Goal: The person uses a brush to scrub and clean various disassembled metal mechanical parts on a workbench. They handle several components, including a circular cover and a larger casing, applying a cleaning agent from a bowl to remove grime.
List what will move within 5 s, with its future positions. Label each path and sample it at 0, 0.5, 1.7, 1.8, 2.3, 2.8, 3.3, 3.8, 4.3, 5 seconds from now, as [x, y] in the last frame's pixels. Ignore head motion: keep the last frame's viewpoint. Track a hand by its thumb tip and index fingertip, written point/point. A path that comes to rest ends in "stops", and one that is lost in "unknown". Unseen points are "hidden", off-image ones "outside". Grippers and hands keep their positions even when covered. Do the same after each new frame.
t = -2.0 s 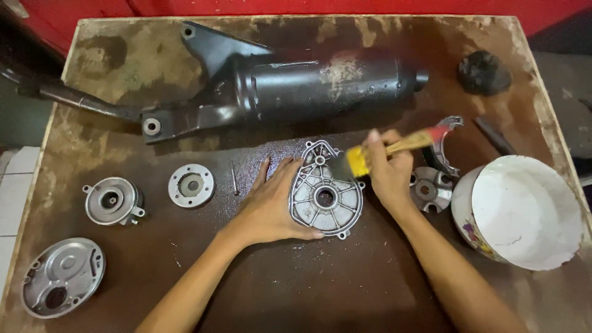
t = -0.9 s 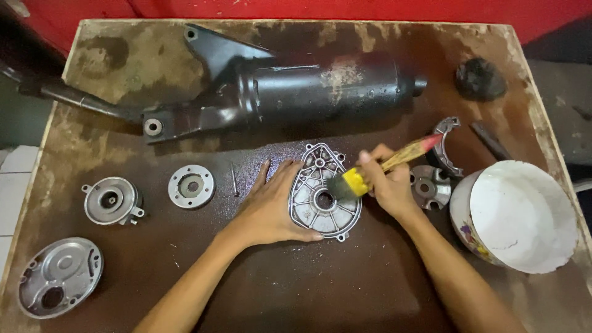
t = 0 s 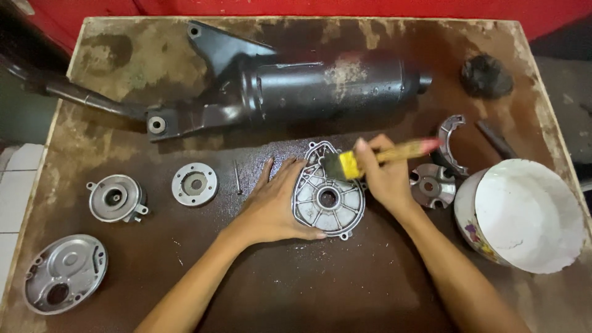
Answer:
yellow paintbrush with red tip: [375, 157] [350, 178] [367, 166] [355, 185] [350, 183] [354, 180] [356, 179] [354, 181] [351, 196] [364, 171]
left hand: [323, 243]/[302, 158] [321, 244]/[299, 152] [315, 245]/[302, 160] stops
right hand: [365, 145]/[366, 157] [332, 167]/[332, 165] [344, 162]/[344, 165] [340, 167]/[342, 173] [334, 169]/[348, 170] [339, 165]/[351, 172] [338, 166]/[347, 172] [337, 171]/[347, 178] [332, 185]/[342, 189] [343, 166]/[351, 175]

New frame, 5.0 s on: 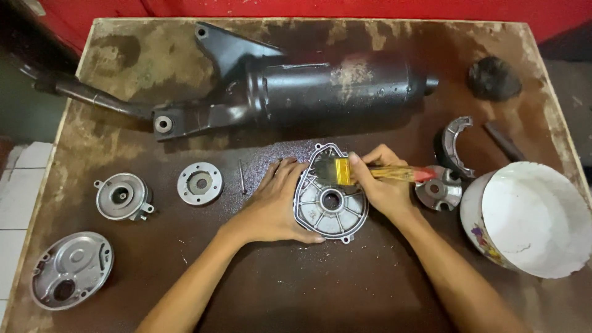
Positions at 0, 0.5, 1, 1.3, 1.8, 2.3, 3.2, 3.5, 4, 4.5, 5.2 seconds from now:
yellow paintbrush with red tip: [368, 172] [375, 172] [371, 175] [369, 174] [368, 175] [361, 176] [359, 182] stops

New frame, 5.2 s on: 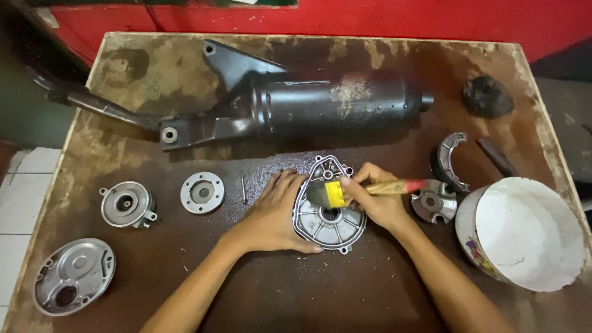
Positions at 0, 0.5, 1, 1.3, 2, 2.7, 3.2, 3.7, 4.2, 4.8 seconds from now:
yellow paintbrush with red tip: [362, 191] [358, 192] [366, 185] [367, 183] [361, 190] [363, 182] [364, 186] [578, 206] [462, 212] [404, 205]
right hand: [346, 177]/[355, 185] [344, 178]/[351, 186] [347, 173]/[354, 181] [344, 174]/[352, 183] [346, 177]/[355, 186] [342, 171]/[350, 180] [340, 175]/[350, 184] [553, 186]/[564, 197] [425, 190]/[438, 200] [393, 179]/[390, 204]

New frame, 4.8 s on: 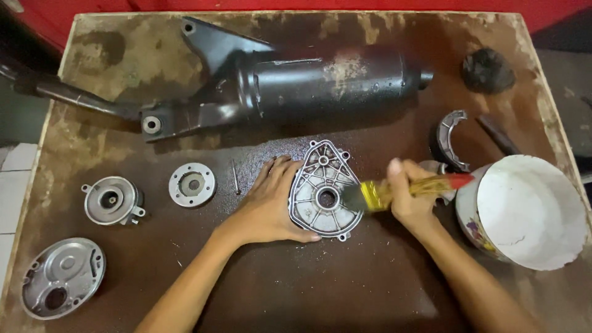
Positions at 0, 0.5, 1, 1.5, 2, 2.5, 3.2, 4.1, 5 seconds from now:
yellow paintbrush with red tip: [403, 190] [400, 186] [395, 179] [372, 187] [352, 188] [360, 181] [352, 197] [364, 182] [361, 191]
right hand: [392, 164]/[389, 189] [392, 161]/[390, 186] [388, 157]/[386, 175] [358, 177]/[361, 177] [334, 193]/[334, 176] [344, 174]/[348, 145] [335, 194]/[332, 185] [348, 169]/[347, 163] [345, 183]/[345, 177]

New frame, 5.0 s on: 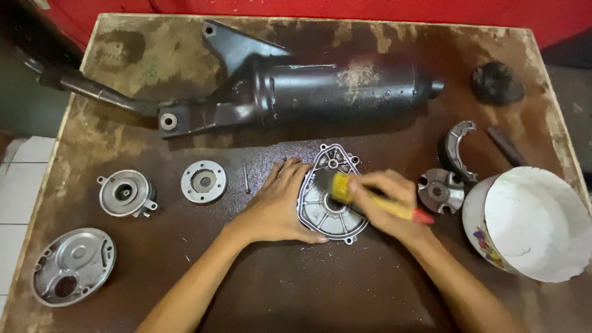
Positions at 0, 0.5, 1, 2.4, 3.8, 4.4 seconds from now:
yellow paintbrush with red tip: [368, 196] [365, 187] [374, 189] [368, 184] [379, 189] [365, 195]
right hand: [353, 187]/[353, 181] [351, 180]/[351, 169] [359, 173]/[360, 169] [354, 175]/[354, 165] [365, 175]/[364, 172] [351, 185]/[351, 180]

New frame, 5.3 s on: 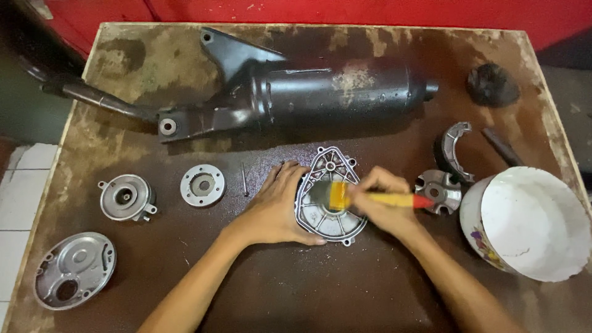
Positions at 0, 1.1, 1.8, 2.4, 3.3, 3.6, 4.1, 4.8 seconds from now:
yellow paintbrush with red tip: [366, 198] [384, 188] [401, 195] [401, 207] [404, 195] [389, 213] [373, 208] [350, 173]
right hand: [353, 190]/[358, 193] [371, 174]/[382, 181] [387, 180]/[400, 187] [385, 198]/[396, 201] [386, 193]/[398, 194] [374, 204]/[382, 210] [352, 198]/[364, 202] [332, 170]/[336, 170]

